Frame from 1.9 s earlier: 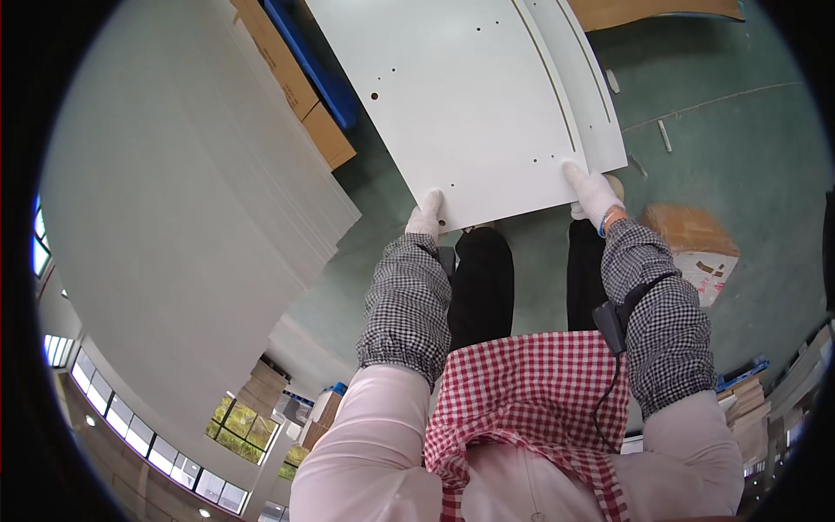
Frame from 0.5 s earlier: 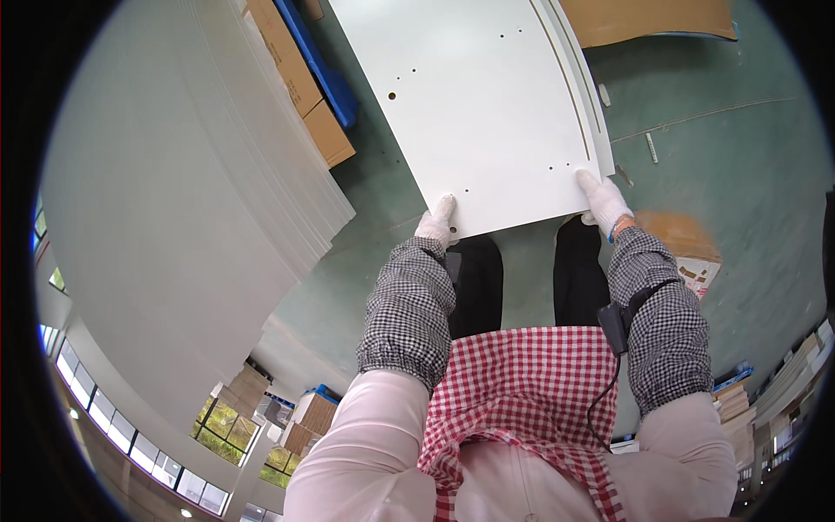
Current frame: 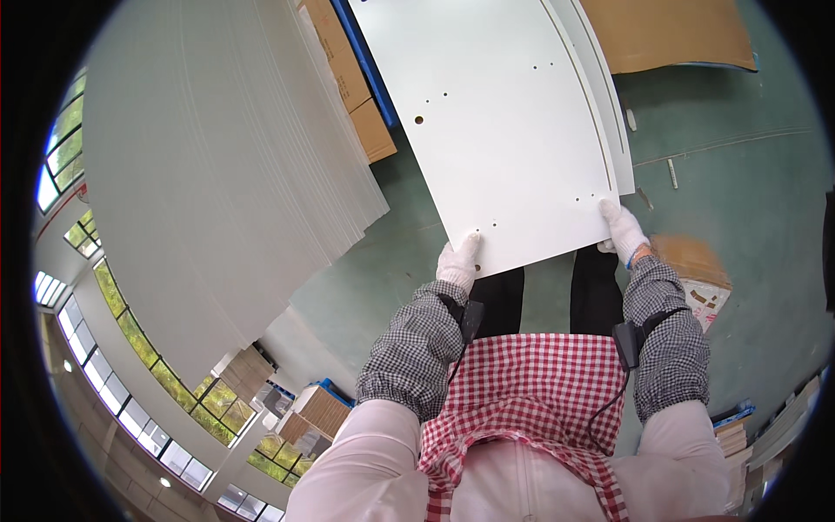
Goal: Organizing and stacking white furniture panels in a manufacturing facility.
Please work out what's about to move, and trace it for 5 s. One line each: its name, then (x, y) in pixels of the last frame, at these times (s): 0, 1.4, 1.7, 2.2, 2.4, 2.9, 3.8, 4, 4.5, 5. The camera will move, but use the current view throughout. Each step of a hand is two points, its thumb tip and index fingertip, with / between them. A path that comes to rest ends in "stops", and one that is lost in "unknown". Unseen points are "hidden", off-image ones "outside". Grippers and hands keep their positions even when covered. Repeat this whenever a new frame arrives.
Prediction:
bunch of long white drilled panels: (483, 85) hidden (102, 99) (116, 149) (123, 163) (146, 177) (173, 187) (173, 185) (167, 189) (164, 189)
left hand: (475, 233)/(469, 240) (153, 409)/(177, 380) (164, 367)/(168, 338) (167, 329)/(173, 319) (172, 323)/(174, 313) (176, 314)/(187, 308) (188, 310)/(200, 309) (188, 315)/(191, 306) (191, 335)/(194, 320) (197, 333)/(191, 319)
right hand: (602, 201)/(596, 215) (179, 505)/(233, 503) (164, 398)/(202, 404) (159, 339)/(181, 338) (163, 333)/(182, 333) (184, 323)/(200, 323) (204, 332)/(217, 339) (203, 328)/(209, 341) (204, 330)/(212, 334) (200, 335)/(206, 341)

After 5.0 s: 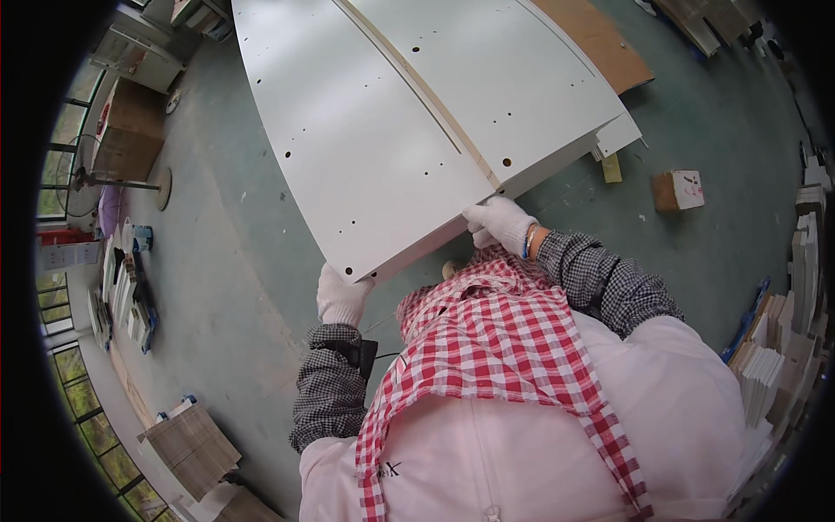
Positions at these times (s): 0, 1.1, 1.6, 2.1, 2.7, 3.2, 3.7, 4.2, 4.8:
bunch of long white drilled panels: (339, 104) (288, 98) stops
bunch of long white drilled panels: (618, 134) (618, 134) (618, 134) (618, 134) (584, 109) (567, 119) (549, 130) (569, 96) (572, 93)
left hand: (371, 278)/(349, 264) (521, 265)/(500, 268) (603, 173)/(591, 177) (627, 148)/(616, 156) (593, 154)/(579, 161) (575, 153)/(566, 164) (551, 157)/(547, 179) (578, 152)/(577, 171) (582, 147)/(579, 165)
right hand: (466, 207)/(474, 219) (658, 276)/(655, 287) (694, 236)/(692, 246) (671, 154)/(669, 161) (635, 138)/(634, 141) (630, 144)/(629, 148) (615, 146)/(613, 155) (629, 143)/(629, 153) (629, 144)/(629, 154)

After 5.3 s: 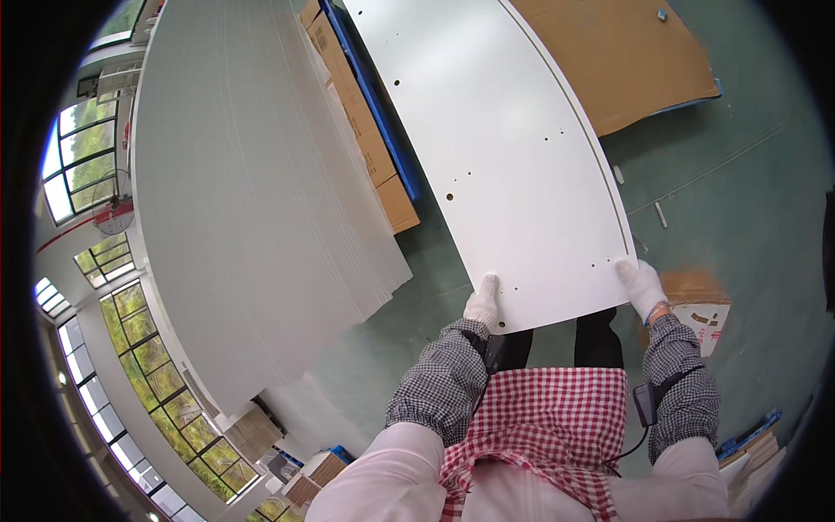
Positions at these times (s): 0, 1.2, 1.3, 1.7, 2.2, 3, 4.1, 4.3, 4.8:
bunch of long white drilled panels: (496, 137) (111, 220) (116, 230) (130, 251) (141, 281) (168, 287) (165, 273) (169, 274) (149, 264)
left hand: (489, 274)/(497, 288) (178, 403)/(202, 386) (180, 396)/(200, 379) (186, 373)/(199, 362) (189, 367)/(201, 362) (198, 355)/(211, 350) (197, 356)/(205, 362) (195, 354)/(206, 357) (188, 365)/(179, 350)
right hand: (619, 262)/(622, 267) (209, 466)/(250, 466) (209, 444)/(241, 446) (199, 383)/(222, 379) (196, 384)/(211, 391) (221, 387)/(244, 394) (225, 373)/(243, 378) (219, 378)/(243, 375) (357, 452)/(367, 451)

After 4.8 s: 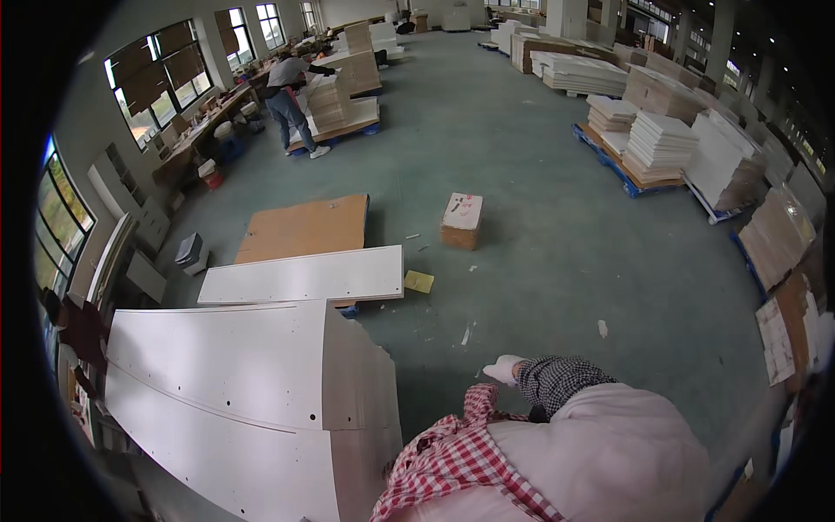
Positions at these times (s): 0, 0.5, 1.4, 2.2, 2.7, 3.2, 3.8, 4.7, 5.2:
bunch of long white drilled panels: (303, 277) (303, 277) (303, 277) (303, 277) (303, 277) (364, 279) (361, 298) (361, 283) (359, 283)
left hand: (303, 520)/outside (311, 436)/(297, 441) (339, 449)/(336, 466) (391, 277)/(398, 283) (395, 291)/(396, 307) (391, 298)/(400, 307) (383, 321)/(398, 330) (390, 309)/(404, 316) (393, 309)/(406, 316)
right hand: (485, 369)/(502, 377) (545, 353)/(556, 364) (433, 230)/(441, 237) (420, 209)/(429, 211) (400, 243)/(404, 241) (397, 252)/(402, 252) (393, 268)/(405, 269) (395, 257)/(408, 258) (392, 256)/(407, 257)

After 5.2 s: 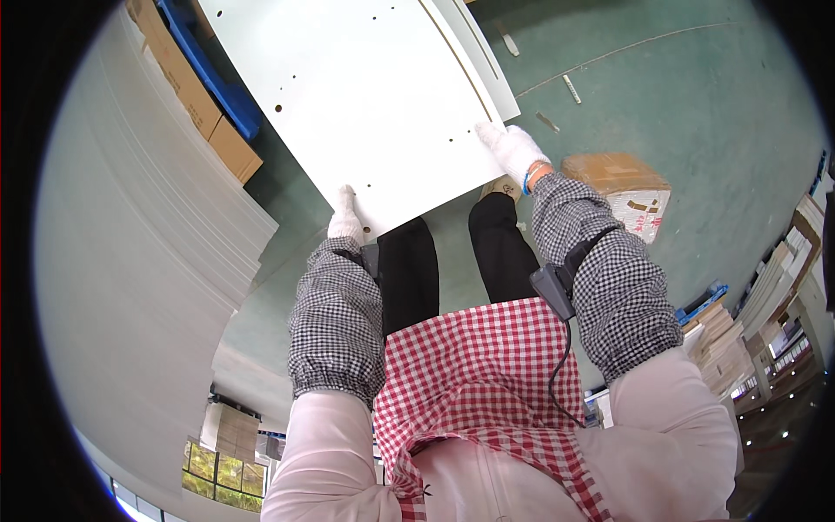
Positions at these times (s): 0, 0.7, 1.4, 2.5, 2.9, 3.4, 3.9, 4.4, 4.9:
bunch of long white drilled panels: (352, 72) (87, 138) hidden hidden (66, 369) (74, 359) (79, 342) (78, 306) (68, 301)
left hand: (347, 184)/(360, 197) (302, 322)/(309, 314) unknown
right hand: (475, 124)/(494, 141) (503, 185)/(518, 187) unknown

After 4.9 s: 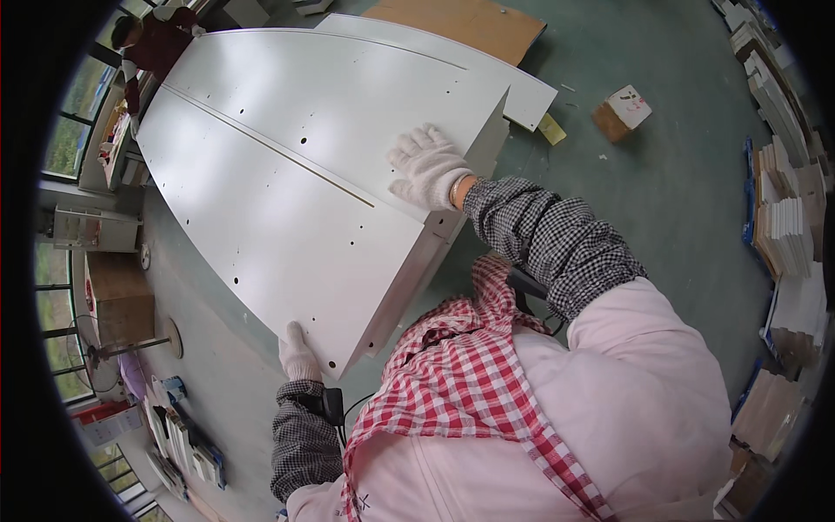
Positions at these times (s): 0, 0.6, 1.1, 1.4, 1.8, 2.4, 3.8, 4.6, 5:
bunch of long white drilled panels: (254, 215) (235, 217) (208, 203) stops
bunch of long white drilled panels: (470, 59) (470, 59) (470, 59) (470, 59) (470, 59) (470, 59) (505, 79) (496, 60) (493, 27)
left hand: (289, 323)/(294, 321) (284, 327)/(269, 341) (577, 129)/(556, 107) (583, 91)/(567, 97) (541, 71)/(535, 84) (563, 105)/(559, 117) (521, 126)/(521, 140) (532, 122)/(533, 135) (558, 95)/(559, 113)
right hand: (395, 183)/(396, 148) (484, 221)/(474, 208) (616, 226)/(615, 228) (628, 209)/(629, 208) (637, 125)/(640, 135) (596, 81)/(600, 90) (545, 88)/(554, 96) (548, 82)/(559, 94) (567, 62)/(574, 75)

